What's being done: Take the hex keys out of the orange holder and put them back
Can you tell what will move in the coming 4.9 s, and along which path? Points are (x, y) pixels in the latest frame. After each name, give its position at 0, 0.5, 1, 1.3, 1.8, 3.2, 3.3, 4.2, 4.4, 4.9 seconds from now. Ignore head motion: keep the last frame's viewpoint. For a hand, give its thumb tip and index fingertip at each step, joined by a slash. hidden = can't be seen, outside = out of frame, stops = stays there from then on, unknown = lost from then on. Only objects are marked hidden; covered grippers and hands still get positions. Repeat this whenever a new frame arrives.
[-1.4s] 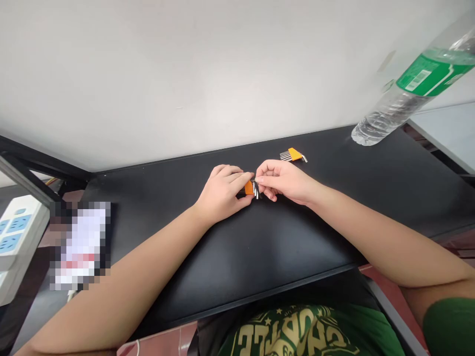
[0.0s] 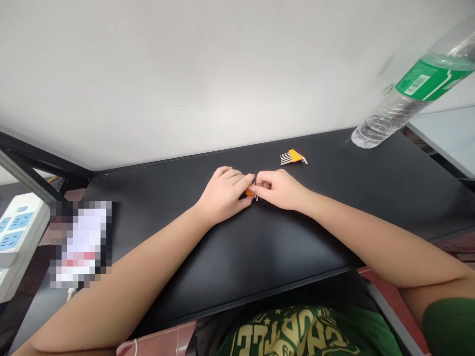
orange hex key holder: (249, 192) (248, 192) (246, 181) (245, 180) (244, 180) (239, 177) (240, 177) (241, 178) (242, 178) (246, 181)
large silver hex key: hidden hidden hidden hidden hidden hidden hidden (266, 166) (263, 171) (258, 183)
left hand: (248, 191)/(255, 182) (249, 192)/(255, 179) (248, 189)/(247, 167) (247, 188)/(243, 162) (246, 187)/(243, 172) (241, 185)/(237, 178) (244, 186)/(239, 178) (243, 187)/(239, 181) (244, 187)/(240, 183) (249, 189)/(243, 185)
right hand: (251, 188)/(264, 195) (254, 189)/(260, 195) (251, 190)/(251, 183) (252, 189)/(248, 180) (252, 189)/(246, 181) (270, 176)/(270, 174) (266, 175)/(266, 172) (276, 165)/(272, 165) (267, 172)/(272, 172) (263, 184)/(260, 181)

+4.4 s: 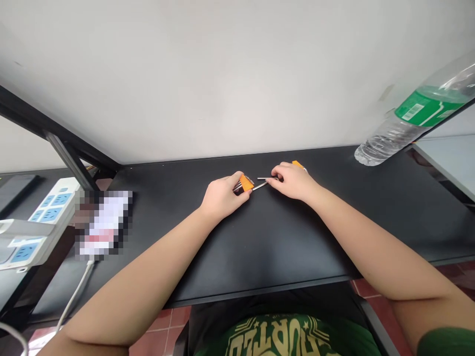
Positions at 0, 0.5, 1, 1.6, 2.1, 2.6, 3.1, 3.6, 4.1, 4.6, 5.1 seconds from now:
large silver hex key: (266, 178) (260, 188) hidden hidden hidden (258, 193) stops
slim silver hex key: hidden hidden hidden hidden hidden (251, 174) (253, 175) (254, 176) (256, 179) (260, 176) (259, 188)
right hand: (270, 179)/(275, 180) (265, 190)/(262, 187) (258, 191)/(255, 187) (265, 185)/(260, 182) (261, 187)/(257, 180) (276, 178)/(272, 177) (265, 192)/(265, 188) (271, 191)/(263, 190) (267, 191)/(264, 184) (268, 178)/(265, 176) (262, 196)/(260, 191)

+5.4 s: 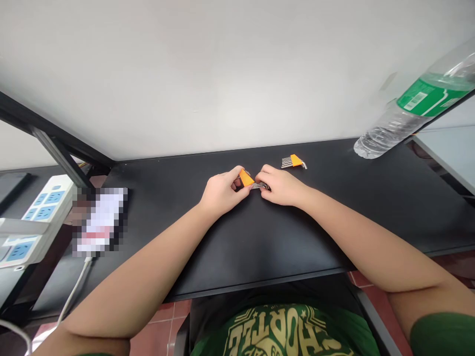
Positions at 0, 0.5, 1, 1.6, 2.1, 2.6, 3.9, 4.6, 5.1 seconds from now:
orange hex key holder: (246, 178) (250, 185) (251, 184) (252, 184) (253, 185) (251, 183) (247, 179) (249, 181) (246, 178)
smallest silver hex key: hidden hidden hidden hidden hidden hidden (249, 171) (251, 173) (261, 168)
right hand: (263, 189)/(260, 187) (253, 187)/(252, 183) (255, 179)/(257, 183) (258, 181)/(254, 179) (256, 177)/(259, 179) (257, 170)/(265, 176) (270, 177)/(267, 178) (268, 177)/(265, 180) (267, 167)/(273, 176)

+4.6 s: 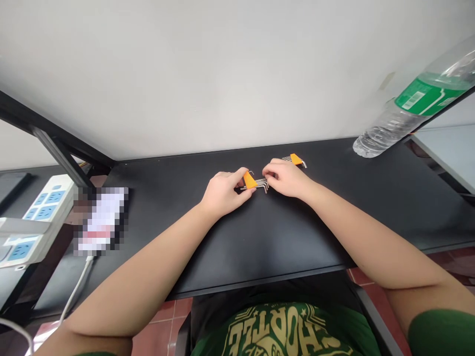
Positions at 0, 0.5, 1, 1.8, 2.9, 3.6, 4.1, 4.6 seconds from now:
largest silver hex key: (260, 187) (260, 187) (260, 187) (259, 191) (260, 173) (259, 184) (255, 189) hidden
smallest silver hex key: (252, 172) (261, 167) (262, 178) hidden hidden hidden hidden hidden
left hand: (252, 189)/(249, 179) (250, 186)/(248, 177) (250, 185)/(246, 175) (250, 185)/(247, 173) (248, 181)/(243, 168) (250, 188)/(250, 178) (253, 189)/(250, 178) (245, 185)/(245, 173)
right hand: (268, 176)/(265, 179) (267, 166)/(273, 175) (269, 175)/(272, 175) (267, 192)/(267, 194) (270, 178)/(273, 179) (264, 181)/(263, 183) (255, 187)/(257, 190) (264, 188)/(266, 190)

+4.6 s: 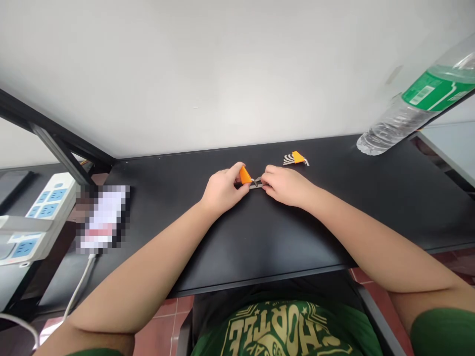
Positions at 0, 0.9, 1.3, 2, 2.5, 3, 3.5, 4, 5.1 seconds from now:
large silver hex key: (257, 187) (257, 180) (258, 181) (259, 183) (258, 177) (258, 180) (257, 185) hidden hidden
left hand: (246, 183)/(246, 171) (245, 181)/(246, 160) (245, 182)/(248, 163) (249, 185)/(252, 167) (247, 182)/(248, 163) (248, 184)/(252, 168) (254, 188)/(255, 182) (250, 185)/(249, 171) (252, 187)/(252, 172)
right hand: (265, 186)/(267, 188) (267, 185)/(261, 182) (269, 189)/(252, 185) (267, 186)/(256, 188) (263, 181)/(262, 180) (263, 183)/(255, 185) (255, 192)/(258, 189) (269, 180)/(264, 183) (265, 181)/(266, 181)

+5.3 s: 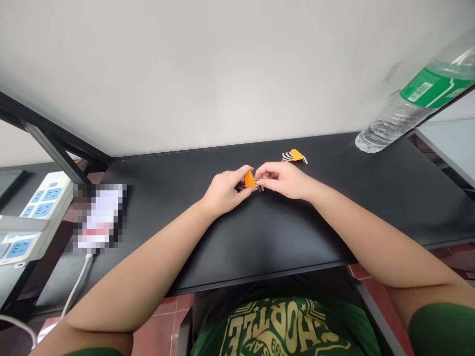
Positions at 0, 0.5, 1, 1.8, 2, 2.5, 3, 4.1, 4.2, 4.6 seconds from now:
orange hex key holder: (250, 180) (251, 182) (252, 185) (249, 180) (250, 182) (242, 172) (235, 167) stops
largest silver hex key: hidden hidden hidden (259, 185) (257, 182) (253, 176) (248, 170) stops
large silver hex key: hidden hidden hidden hidden hidden (251, 171) (244, 165) stops
medium silver hex key: (258, 180) (259, 180) (266, 182) (256, 178) (254, 175) (249, 168) (241, 161) stops
left hand: (254, 187)/(254, 176) (255, 188)/(255, 178) (257, 191)/(255, 185) (252, 187)/(251, 176) (253, 187)/(251, 181) (249, 180)/(243, 167) (244, 173)/(236, 160) stops
right hand: (260, 183)/(257, 182) (258, 182)/(257, 184) (258, 185)/(262, 187) (255, 176)/(260, 181) (255, 181)/(256, 180) (261, 181)/(257, 178) (267, 174)/(259, 176) (269, 178)/(259, 176) (269, 178)/(260, 177) (275, 175)/(274, 179)

